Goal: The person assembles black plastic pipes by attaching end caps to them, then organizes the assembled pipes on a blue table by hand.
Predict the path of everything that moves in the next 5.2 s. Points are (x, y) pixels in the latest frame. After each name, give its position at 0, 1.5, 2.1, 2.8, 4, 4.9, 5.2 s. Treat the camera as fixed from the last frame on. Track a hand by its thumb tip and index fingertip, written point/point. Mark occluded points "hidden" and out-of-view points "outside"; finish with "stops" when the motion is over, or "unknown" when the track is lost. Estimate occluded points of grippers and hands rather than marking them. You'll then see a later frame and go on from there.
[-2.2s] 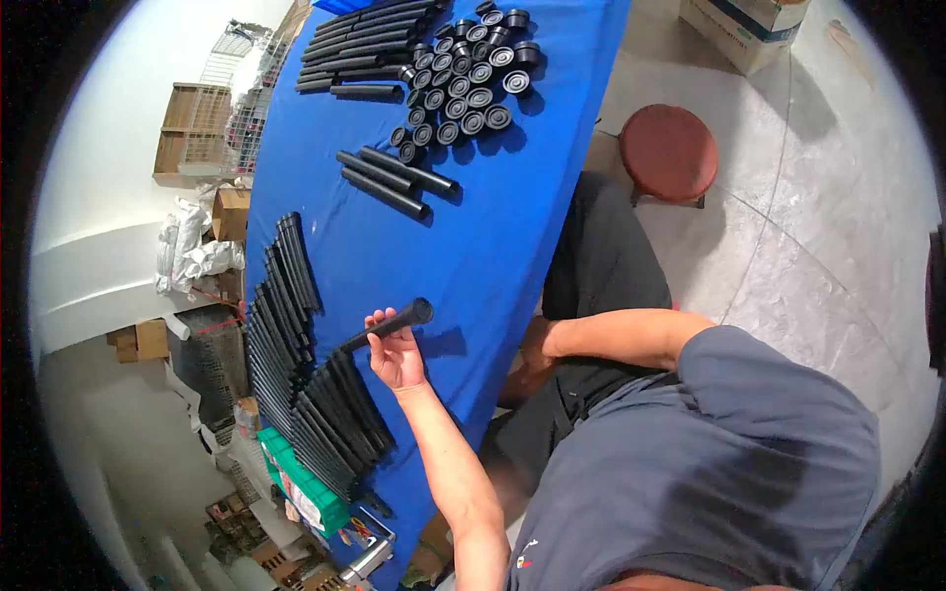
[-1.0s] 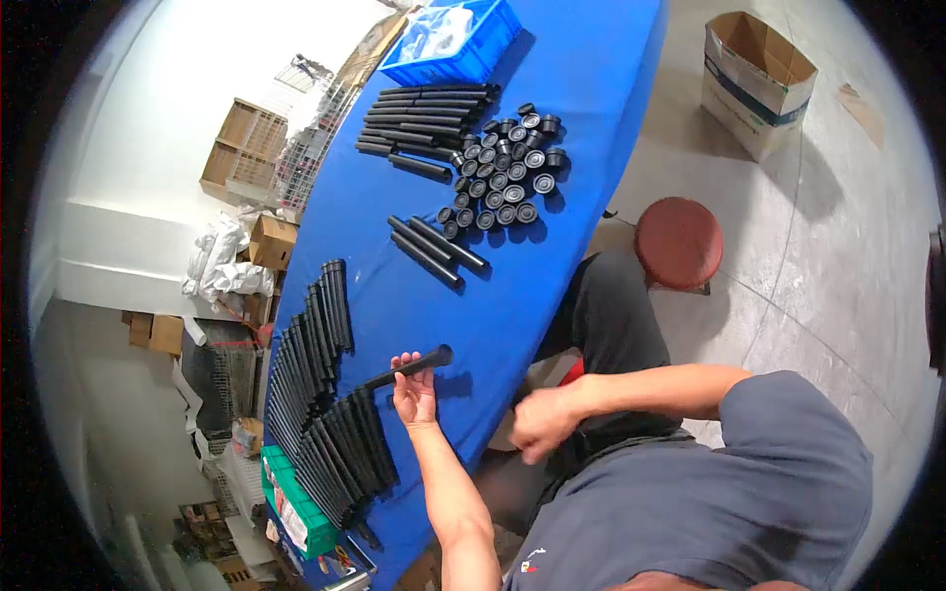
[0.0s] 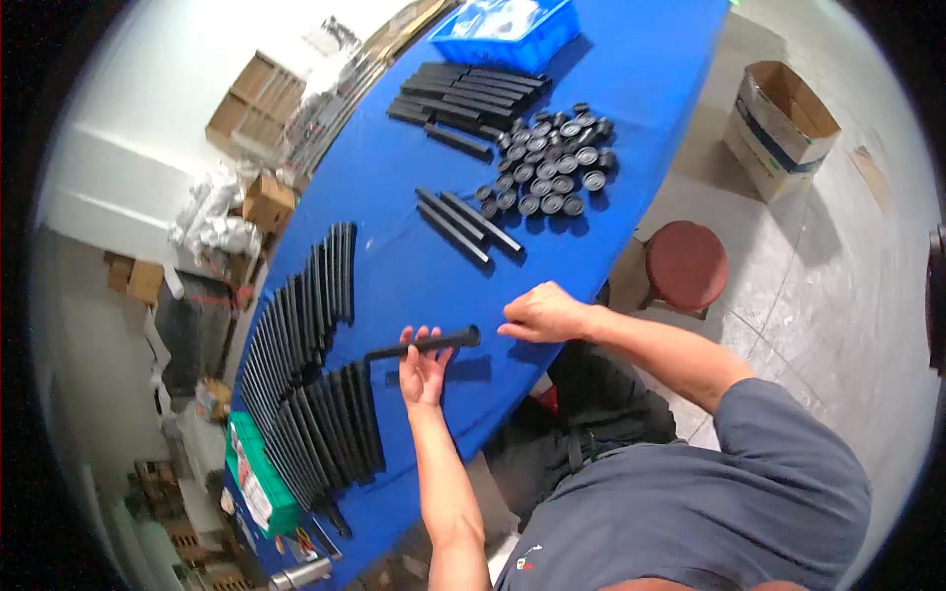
black pipe with end cap: (424, 346) (367, 318) (368, 319) (365, 323) (366, 314) (313, 297) (316, 276)
left hand: (410, 349)/(407, 330) (374, 319)/(367, 314) (378, 319)/(373, 314) (374, 319)/(370, 316) (373, 325)/(365, 307) (328, 279)/(316, 275) (338, 262)/(328, 259)
right hand: (503, 333)/(524, 322) (407, 311)/(404, 294) (406, 307)/(404, 292) (407, 306)/(407, 296) (401, 293)/(399, 284) (399, 306)/(398, 296) (400, 310)/(400, 304)

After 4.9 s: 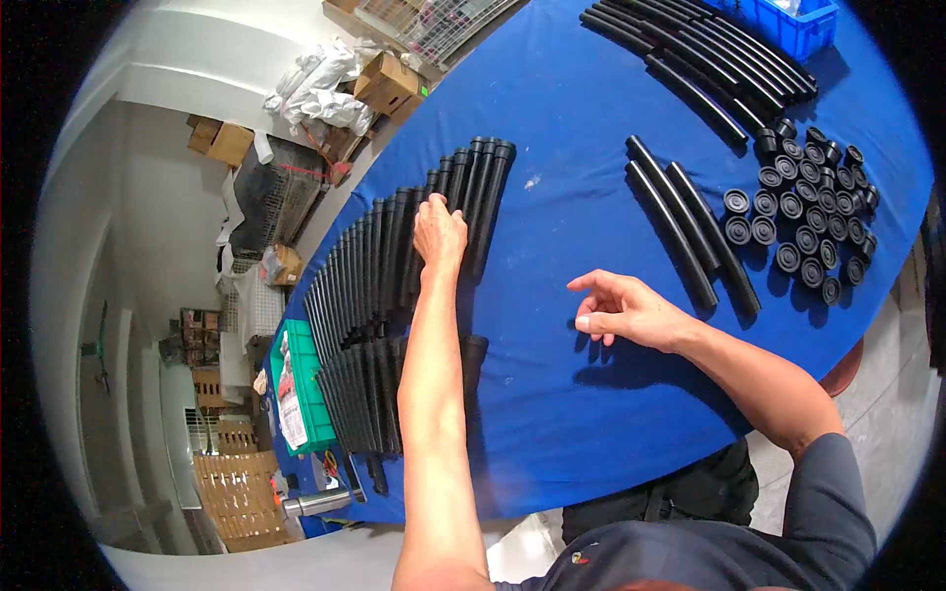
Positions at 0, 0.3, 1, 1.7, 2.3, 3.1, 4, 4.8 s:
black pipe with end cap: (430, 233) (443, 210) hidden hidden hidden hidden hidden hidden
black plastic pipe: (699, 98) (699, 98) (699, 98) (699, 98) (699, 98) (699, 98) (682, 88) (664, 102)
black plastic pipe: hidden hidden hidden hidden hidden (699, 81) (688, 82) (669, 95)
black plastic pipe: hidden hidden hidden (698, 56) (695, 56) (686, 45) (698, 76) (681, 90)
left hand: (457, 212)/(441, 201) (482, 199)/(467, 188) (565, 197)/(552, 193) (565, 198)/(558, 201) stops
right hand: (578, 323)/(570, 292) (578, 330)/(570, 306) (634, 167)/(645, 157) (722, 78)/(730, 72) (726, 88)/(736, 74) (733, 90)/(747, 83) (705, 117)/(741, 99) (688, 140)/(718, 107)

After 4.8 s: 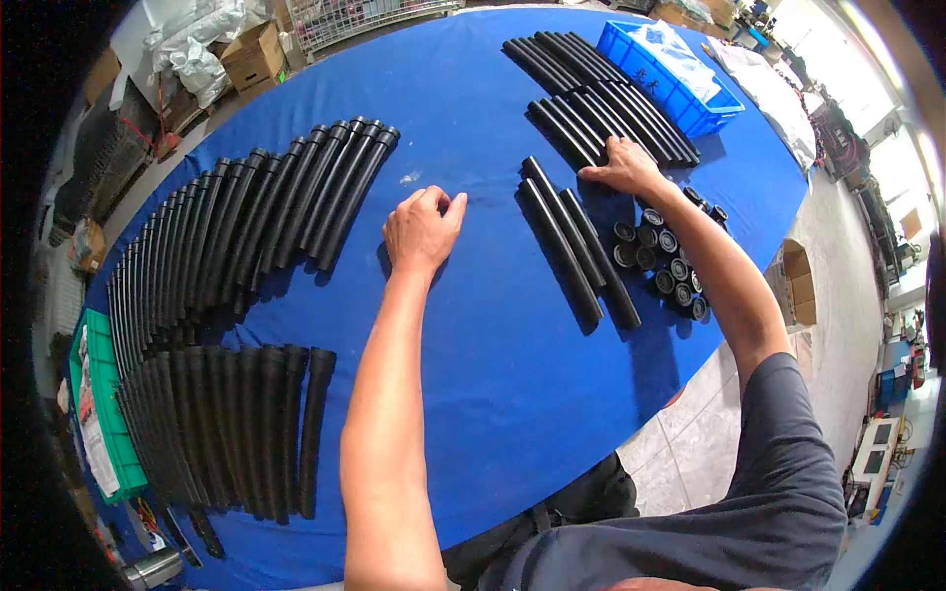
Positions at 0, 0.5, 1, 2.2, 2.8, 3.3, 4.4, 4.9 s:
black plastic pipe: (563, 137) (517, 128) (464, 113) (418, 136) (422, 182) (456, 285) (480, 192) (448, 198)
black plastic pipe: (575, 133) (530, 125) (476, 108) (432, 130) (438, 174) (476, 270) (502, 199) (474, 202)
black plastic pipe: (588, 131) (543, 118) (489, 102) (450, 129) (458, 183) (495, 276) (519, 200) (520, 200)
black plastic pipe: (563, 250) (563, 250) (563, 250) (563, 250) (563, 250) (563, 250) (538, 200) (539, 198)
black plastic pipe: (568, 220) (568, 220) (568, 220) (568, 220) (568, 220) (568, 220) (551, 197) (553, 195)
black plastic pipe: (603, 259) (603, 259) (603, 259) (603, 259) (603, 259) (603, 259) (571, 199) (573, 199)
left hand: (462, 196)/(442, 205) (462, 197)/(443, 206) (443, 189)/(429, 185) (410, 183)/(401, 175) (390, 181)/(392, 174) (485, 297)/(460, 250) (549, 271)/(540, 206) (492, 246)/(473, 218)
right hand: (581, 174)/(613, 154) (540, 153)/(571, 140) (468, 137)/(492, 109) (414, 155)/(430, 119) (429, 209)/(441, 173) (500, 329)/(513, 264) (593, 268)/(593, 250) (655, 186)/(664, 178)

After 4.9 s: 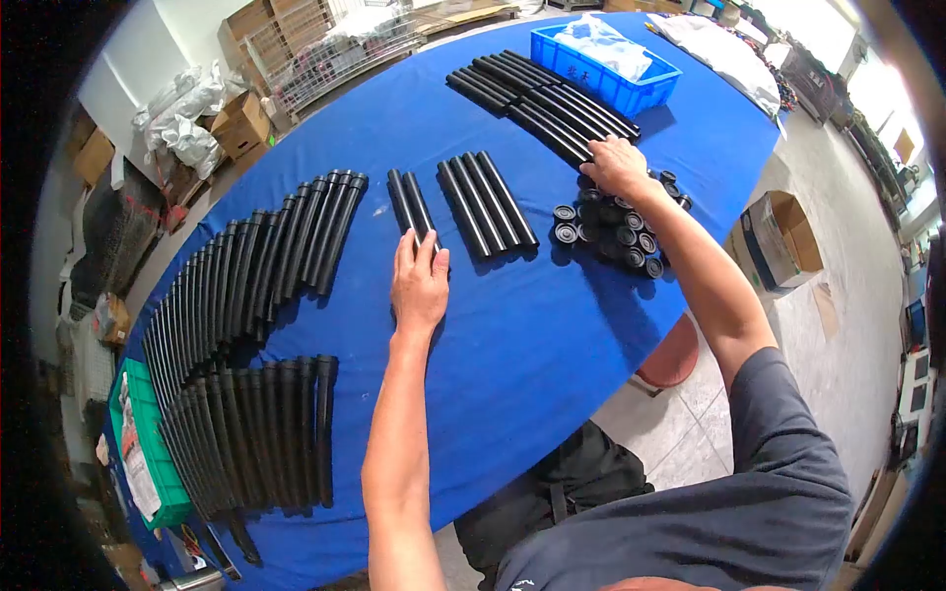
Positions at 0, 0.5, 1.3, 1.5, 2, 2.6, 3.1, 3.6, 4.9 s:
black plastic pipe: (405, 220) (406, 220) (406, 220) (406, 220) (406, 220) (406, 220) (398, 225) (421, 217) (420, 257)
round black end cap: (606, 162) (605, 160) (585, 170) (567, 180) (574, 182) stops
round black end cap: hidden hidden hidden hidden hidden (602, 186) (589, 197) (535, 332) (553, 303)
left hand: (444, 250)/(428, 232) (448, 253)/(437, 238) (452, 254)/(435, 239) (449, 254)/(433, 238) (447, 253)/(431, 239) (446, 253)/(429, 241) (425, 255)/(411, 241) (437, 261)/(435, 233) (419, 305)/(410, 270)
right hand: (587, 167)/(595, 158) (594, 138)/(602, 139) (583, 164)/(591, 158) (565, 182)/(572, 175) (587, 199)/(601, 185) (594, 204)/(593, 185) (588, 221)/(564, 193) (530, 343)/(515, 326) (547, 314)/(542, 288)

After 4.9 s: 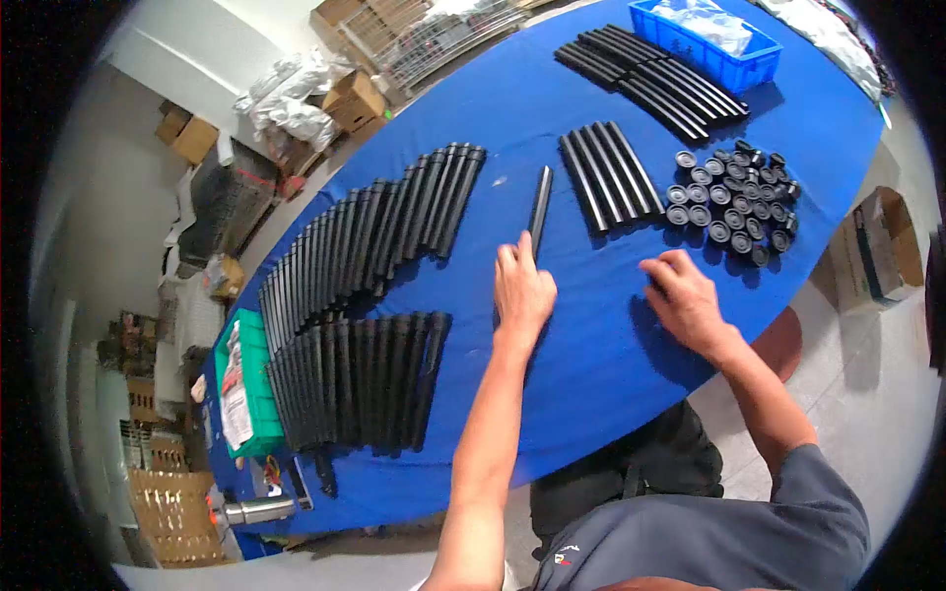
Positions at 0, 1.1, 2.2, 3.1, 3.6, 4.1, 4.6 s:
black plastic pipe: (535, 226) (581, 418) (523, 407) (582, 408) (549, 387) (585, 321) (517, 326)
left hand: (532, 272)/(525, 238) (545, 441)/(552, 410) (537, 417)/(528, 394) (555, 431)/(554, 406) (560, 412)/(551, 385) (619, 344)/(614, 314) (565, 323)/(548, 304)
right hand: (651, 291)/(648, 265) (579, 435)/(555, 385) (587, 435)/(573, 381) (604, 422)/(585, 394) (597, 426)/(587, 371) (628, 352)/(634, 320) (643, 300)/(634, 267)

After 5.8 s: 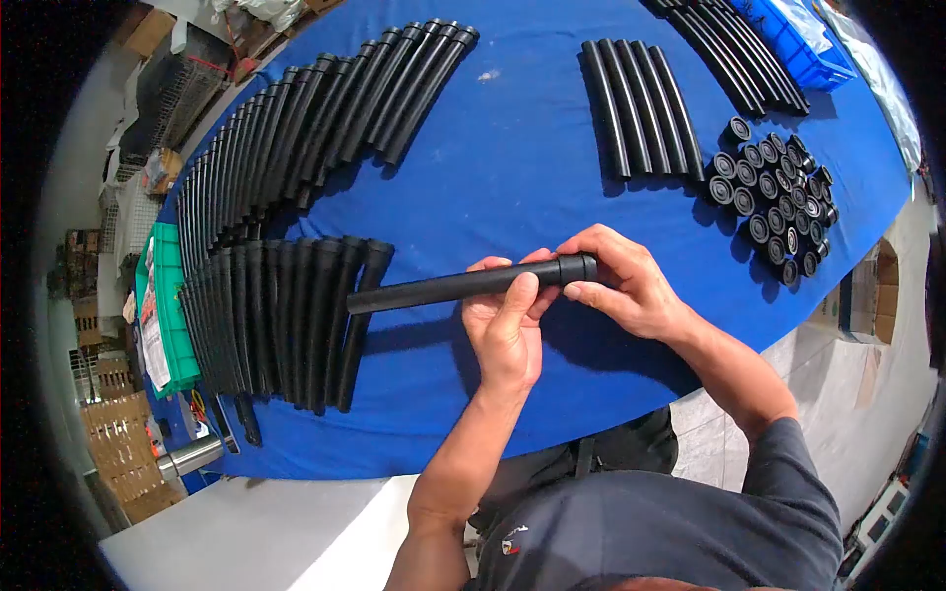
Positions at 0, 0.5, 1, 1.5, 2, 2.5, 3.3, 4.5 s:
black plastic pipe: (467, 285) (514, 218) (517, 227) (521, 229) (526, 231) (504, 233) (503, 227) (522, 229)
round black end cap: (578, 269) (615, 227) (618, 238) (613, 243) (618, 246) (621, 240) (615, 238) (612, 241)
left hand: (524, 279)/(505, 259) (499, 220)/(491, 201) (502, 228)/(495, 208) (508, 232)/(501, 214) (505, 231)/(508, 213) (513, 231)/(507, 216) (515, 226)/(510, 214) (502, 225)/(506, 209)
right hand: (572, 290)/(566, 254) (591, 248)/(592, 212) (591, 249)/(598, 215) (594, 258)/(595, 225) (594, 257)/(597, 224) (588, 254)/(592, 223) (585, 254)/(585, 226) (592, 257)/(593, 226)

